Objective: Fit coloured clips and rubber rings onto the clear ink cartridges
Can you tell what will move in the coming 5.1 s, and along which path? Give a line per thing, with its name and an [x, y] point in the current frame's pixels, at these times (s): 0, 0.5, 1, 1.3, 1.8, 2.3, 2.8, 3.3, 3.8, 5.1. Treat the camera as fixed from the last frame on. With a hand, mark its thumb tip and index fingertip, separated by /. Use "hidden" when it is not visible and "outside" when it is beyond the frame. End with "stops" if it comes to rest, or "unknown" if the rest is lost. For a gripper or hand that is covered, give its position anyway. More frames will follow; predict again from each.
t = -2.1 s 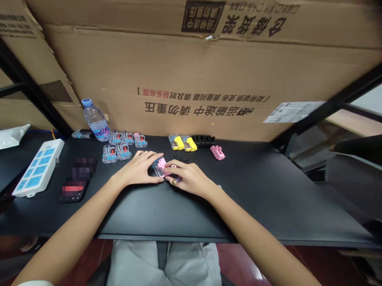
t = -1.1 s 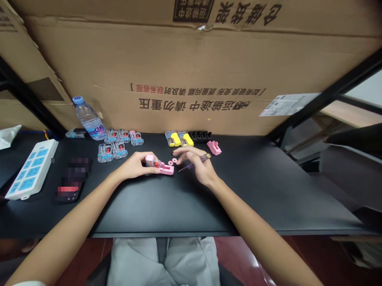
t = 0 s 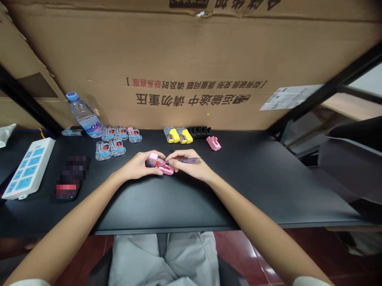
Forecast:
purple precision screwdriver: [187, 160] [187, 155] [197, 150] [187, 155] [182, 159] [183, 154] [184, 156] [179, 160] [184, 159] [189, 159]
clear cartridge with pink cap: [155, 161] [155, 162] [155, 161] [146, 154] [150, 155] [154, 158] [155, 158] [138, 141] [156, 145] [154, 142]
pink plastic clip: [167, 169] [168, 170] [168, 168] [161, 159] [158, 149] [162, 151] [162, 151] [151, 145] [167, 157] [173, 160]
left hand: [164, 174]/[165, 159] [165, 175]/[166, 161] [165, 174]/[167, 159] [159, 164]/[158, 155] [158, 157]/[159, 148] [160, 158]/[162, 150] [161, 163]/[161, 149] [152, 146]/[141, 139] [162, 154]/[159, 146] [156, 148]/[155, 141]
right hand: [168, 161]/[167, 162] [168, 147]/[167, 159] [180, 140]/[177, 153] [172, 152]/[174, 164] [170, 159]/[164, 156] [171, 154]/[164, 155] [171, 156]/[166, 156] [170, 160]/[166, 161] [172, 153]/[170, 154] [179, 155]/[183, 163]

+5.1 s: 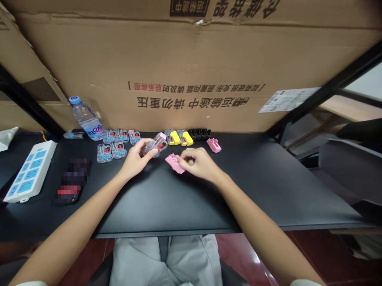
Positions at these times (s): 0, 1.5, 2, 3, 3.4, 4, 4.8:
purple precision screwdriver: [190, 161] [178, 153] [170, 164] [194, 162] [194, 160] [187, 161] [190, 159]
clear cartridge with pink cap: [156, 145] [145, 138] stops
pink plastic clip: [174, 163] [208, 149] stops
clear cartridge with yellow cap: [169, 136] [169, 136] [155, 148] [153, 155] [148, 154] [153, 164] [155, 164]
yellow plastic clip: [175, 138] [175, 137] [161, 149] [171, 156] [167, 161] [166, 170] [168, 174]
left hand: [157, 151]/[156, 143] [152, 156]/[149, 141] [149, 154]/[147, 140] [151, 153]/[155, 144] [162, 164]/[153, 156] [164, 177]/[161, 163] [165, 181]/[164, 168]
right hand: [180, 157]/[184, 165] [174, 151]/[173, 142] [167, 161]/[160, 157] [175, 161]/[172, 153] [180, 154]/[172, 154] [169, 156]/[172, 163] [171, 153]/[172, 164]

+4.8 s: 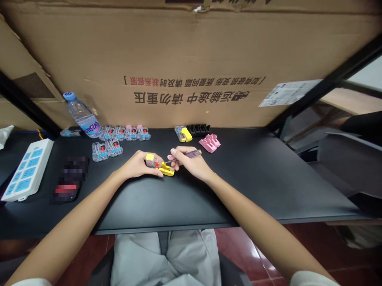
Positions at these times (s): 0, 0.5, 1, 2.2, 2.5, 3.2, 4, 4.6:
purple precision screwdriver: [188, 155] [186, 155] [195, 148] [181, 158] [195, 147] [185, 159] [181, 157] [184, 155]
clear cartridge with yellow cap: [153, 160] [153, 162] [152, 157] [148, 154] [147, 155] [152, 159] [157, 162] [141, 147]
yellow plastic clip: [167, 170] [167, 170] [166, 165] [157, 149] [157, 150] [159, 152] [161, 151] [152, 143]
left hand: [164, 177]/[163, 165] [164, 178]/[164, 165] [164, 171]/[163, 161] [157, 157]/[158, 149] [157, 157]/[156, 149] [160, 159]/[160, 151] [163, 161]/[164, 152] [153, 149]/[146, 142]
right hand: [169, 149]/[170, 161] [168, 147]/[169, 161] [181, 136]/[176, 150] [169, 156]/[165, 153] [185, 137]/[181, 148] [171, 157]/[168, 157] [170, 156]/[165, 158] [174, 156]/[169, 159]

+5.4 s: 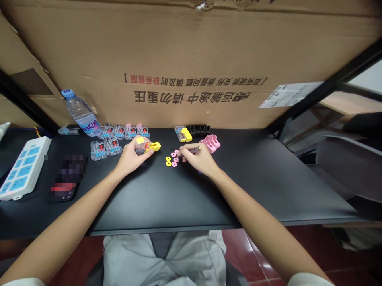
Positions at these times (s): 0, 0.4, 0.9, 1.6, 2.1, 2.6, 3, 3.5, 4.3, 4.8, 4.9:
purple precision screwdriver: [192, 151] [190, 152] [188, 149] [194, 146] [191, 148] [193, 146] [201, 142] [198, 145] [180, 158] [181, 159] [185, 157]
clear cartridge with yellow cap: [141, 146] [142, 146] [142, 146] [142, 146] [142, 146] [143, 147] [144, 147] [146, 142] [157, 144] [157, 146] [158, 148]
yellow plastic clip: [153, 147] [154, 147] [154, 147] [154, 147] [154, 148] [155, 147] [155, 148] [158, 152] [165, 155] [165, 159] [169, 161]
left hand: [152, 150]/[149, 144] [153, 150]/[149, 144] [153, 151]/[149, 144] [154, 151]/[150, 144] [154, 151]/[150, 145] [154, 151]/[151, 145] [155, 152]/[151, 147] [158, 152]/[152, 142] [161, 152]/[161, 147] [161, 152]/[162, 149] [162, 154]/[163, 152]
right hand: [182, 150]/[178, 158] [181, 152]/[178, 161] [180, 146]/[176, 149] [187, 145]/[181, 150] [182, 148]/[176, 152] [187, 145]/[182, 150] [193, 141]/[189, 146] [190, 139]/[183, 147] [166, 157]/[168, 158] [167, 155]/[169, 156] [169, 154]/[169, 155]

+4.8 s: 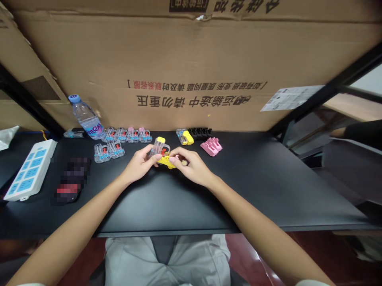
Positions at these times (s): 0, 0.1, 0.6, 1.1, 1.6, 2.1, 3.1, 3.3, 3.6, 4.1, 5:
purple precision screwdriver: [183, 161] [187, 159] [187, 164] [205, 147] [196, 144] [202, 147] [186, 143] [186, 143] [184, 150] [182, 165] [191, 158]
clear cartridge with yellow cap: [159, 149] [160, 151] [159, 151] [142, 153] [136, 151] [134, 151] [131, 150] stops
yellow plastic clip: [167, 161] [171, 164] [172, 165] [198, 154] [193, 147] [195, 149] hidden hidden hidden [201, 147] [201, 147]
clear cartridge with yellow cap: [181, 136] [181, 136] [181, 136] [181, 136] [181, 136] [181, 136] [177, 136] [176, 138] [168, 142] [156, 150] [154, 166]
yellow plastic clip: [188, 137] [188, 137] [188, 137] [188, 137] [188, 137] [188, 137] [183, 137] [182, 138] [176, 143] [165, 161] [167, 171]
left hand: [163, 155]/[164, 152] [164, 157]/[165, 154] [163, 157]/[163, 154] [146, 153]/[148, 144] [136, 149]/[137, 145] [137, 151]/[139, 152] [167, 176]/[173, 168] [171, 181]/[178, 167] [164, 164]/[171, 148] [158, 156]/[160, 152] [165, 179]/[163, 165]
right hand: [169, 158]/[171, 159] [171, 157]/[171, 157] [173, 158]/[177, 168] [203, 148]/[204, 152] [195, 145]/[194, 142] [199, 150]/[199, 146] [182, 144]/[185, 141] [183, 145]/[185, 138] [173, 150]/[176, 144] [169, 167]/[170, 166] [187, 142]/[178, 160]

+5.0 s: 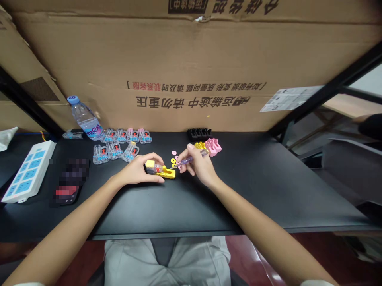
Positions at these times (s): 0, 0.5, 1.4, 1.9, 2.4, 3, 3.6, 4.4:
purple precision screwdriver: [190, 159] [190, 161] [189, 162] [188, 159] [198, 153] [191, 156] [190, 156] [187, 166]
clear cartridge with yellow cap: [153, 167] [153, 166] [154, 165] [155, 165] [147, 158] [150, 160] [150, 160] [153, 165]
yellow plastic clip: [167, 172] [167, 173] [167, 172] [169, 171] [166, 163] stops
left hand: [164, 181]/[162, 166] [165, 180]/[165, 168] [165, 179]/[167, 166] [166, 179]/[168, 164] [162, 169]/[162, 159] stops
right hand: [187, 143]/[178, 161] [174, 160]/[170, 165] [168, 160]/[169, 170] [171, 150]/[169, 163] [183, 149]/[181, 162] [178, 156]/[178, 165] [177, 155]/[176, 165] [169, 164]/[166, 166]

